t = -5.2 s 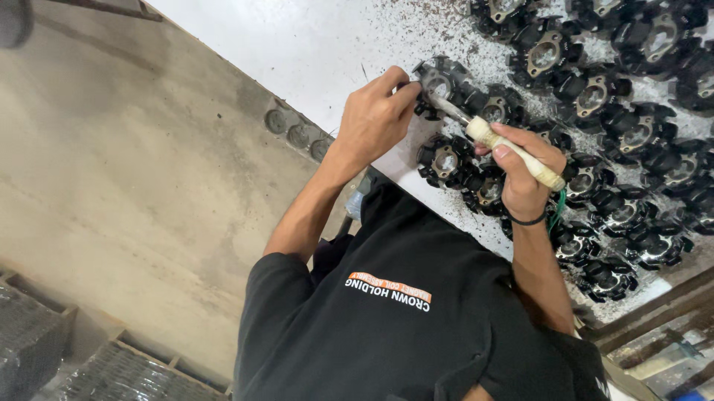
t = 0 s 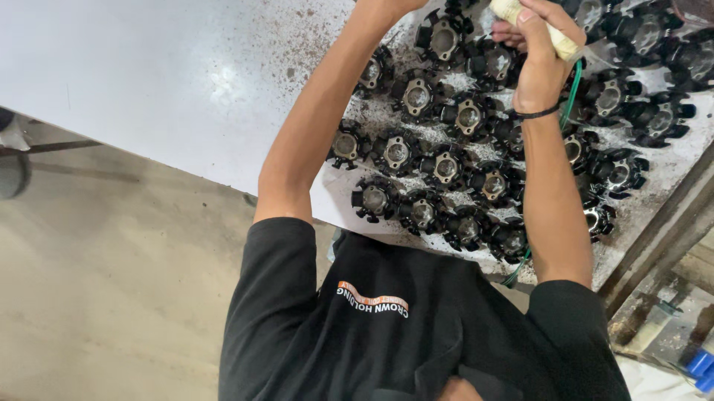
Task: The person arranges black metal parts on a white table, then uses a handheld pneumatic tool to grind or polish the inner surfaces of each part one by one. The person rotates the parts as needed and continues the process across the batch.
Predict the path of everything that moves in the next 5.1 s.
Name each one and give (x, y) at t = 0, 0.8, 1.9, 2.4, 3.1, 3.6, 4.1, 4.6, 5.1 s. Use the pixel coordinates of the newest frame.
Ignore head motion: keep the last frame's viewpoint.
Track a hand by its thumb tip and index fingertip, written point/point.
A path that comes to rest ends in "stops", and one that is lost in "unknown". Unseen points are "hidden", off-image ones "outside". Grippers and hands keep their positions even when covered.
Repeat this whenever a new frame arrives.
soldering iron with cream handle: (520, 14) (521, 13) (502, 82) (501, 82) (502, 135) (473, 142) (476, 142) (477, 141) (460, 201)
thin solder wire: hidden hidden hidden hidden hidden (303, 184) (304, 184) (303, 188) (295, 202)
right hand: (533, 15)/outside (531, 15)/(524, 2) (512, 83)/(504, 67) (514, 85)/(507, 67) (517, 137)/(514, 118) (483, 148)/(476, 131) (490, 146)/(481, 129) (486, 146)/(479, 130) (472, 208)/(466, 189)

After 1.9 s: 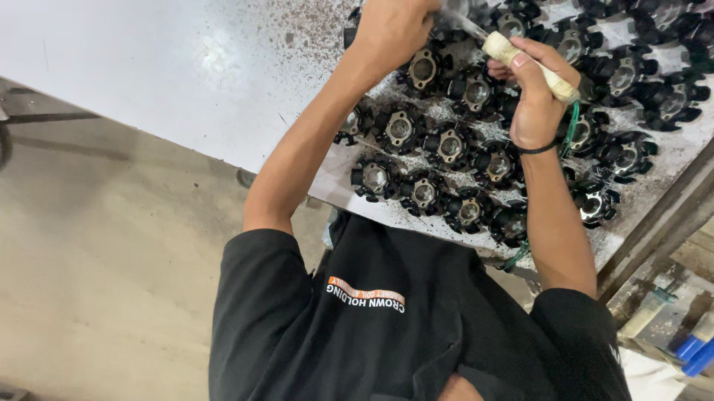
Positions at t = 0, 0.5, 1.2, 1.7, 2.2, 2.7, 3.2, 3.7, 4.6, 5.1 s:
soldering iron with cream handle: (513, 56) (512, 56) (511, 112) (479, 120) (482, 120) (483, 118) (463, 182) (455, 173) (461, 167) (455, 215)
thin solder wire: hidden hidden hidden (300, 159) (300, 160) (300, 164) (291, 178) (304, 180) (306, 183) hidden
right hand: (524, 57)/(515, 40) (526, 59)/(519, 40) (527, 114)/(524, 94) (489, 126)/(482, 108) (496, 124)/(487, 106) (493, 125)/(485, 107) (474, 189)/(469, 170) (465, 180)/(458, 164) (470, 179)/(463, 162) (472, 222)/(465, 200)

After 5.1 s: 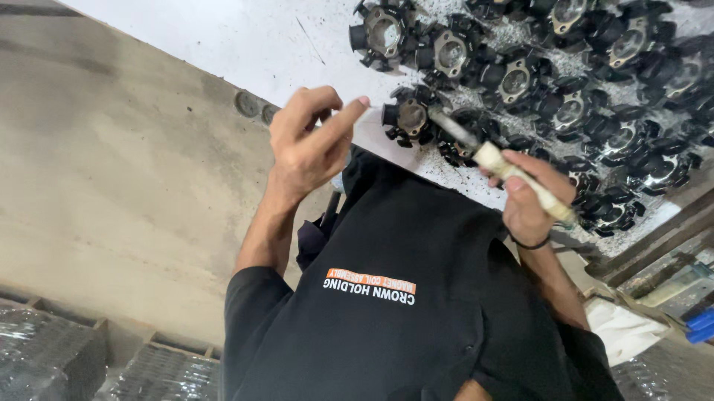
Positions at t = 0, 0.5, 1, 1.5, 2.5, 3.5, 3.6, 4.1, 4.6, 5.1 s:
soldering iron with cream handle: (502, 167) (472, 174) (472, 176) (471, 175) (506, 208) (505, 209) (502, 210) (545, 170) (547, 160) (545, 161)
left hand: (354, 111)/(369, 97) (389, 131)/(397, 118) (385, 133)/(395, 119) (386, 131)/(396, 115) (437, 155)/(450, 142) (435, 154)/(451, 139) (438, 153)/(454, 136) (484, 86)/(524, 63) (475, 96)/(488, 83) (474, 98)/(489, 83)
right hand: (523, 177)/(517, 150) (482, 183)/(475, 159) (483, 185)/(477, 161) (482, 185)/(475, 161) (516, 226)/(514, 199) (521, 225)/(522, 202) (516, 226)/(513, 201) (556, 189)/(558, 161) (561, 176)/(557, 153) (563, 178)/(569, 153)

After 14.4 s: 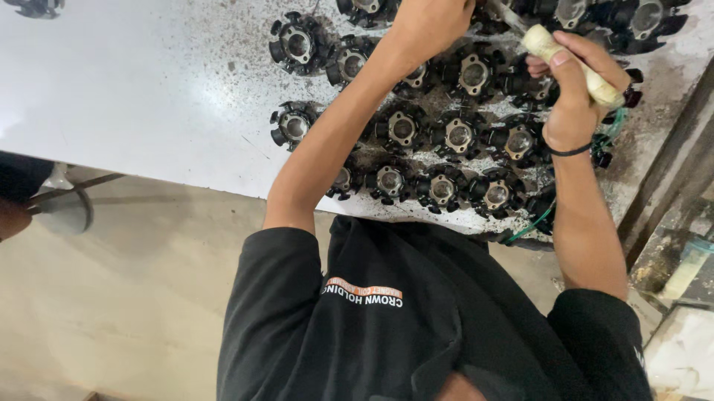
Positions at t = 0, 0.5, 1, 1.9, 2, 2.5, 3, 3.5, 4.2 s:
soldering iron with cream handle: (552, 51) (551, 53) (550, 52) (530, 127) (527, 130) (527, 134) (543, 135) (507, 201) (511, 196)
right hand: (562, 55)/(561, 38) (560, 58)/(560, 40) (571, 55)/(571, 34) (543, 134)/(536, 116) (543, 137)/(537, 119) (545, 142)/(542, 123) (559, 145)/(558, 124) (516, 212)/(514, 191) (519, 209)/(517, 188)

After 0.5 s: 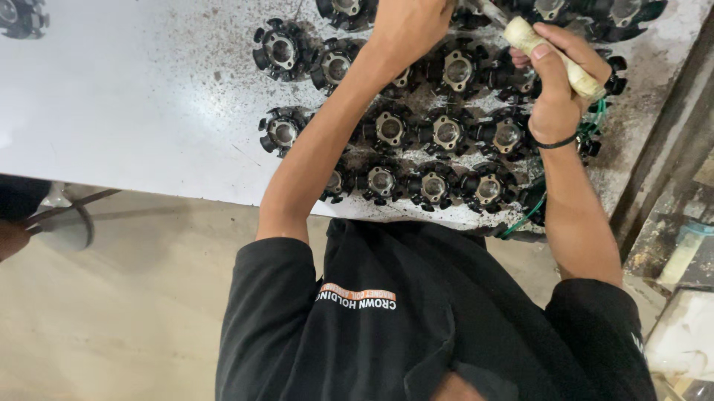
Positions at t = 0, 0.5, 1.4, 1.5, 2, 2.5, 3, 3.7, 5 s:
soldering iron with cream handle: (533, 45) (532, 43) (517, 119) (515, 123) (515, 127) (530, 127) (500, 195) (503, 189) (485, 244)
right hand: (543, 49)/(541, 31) (553, 45)/(551, 25) (530, 126)/(522, 109) (530, 129)/(524, 111) (533, 134)/(530, 115) (546, 136)/(545, 115) (509, 205)/(506, 184) (512, 202)/(509, 181) (496, 258)/(491, 235)

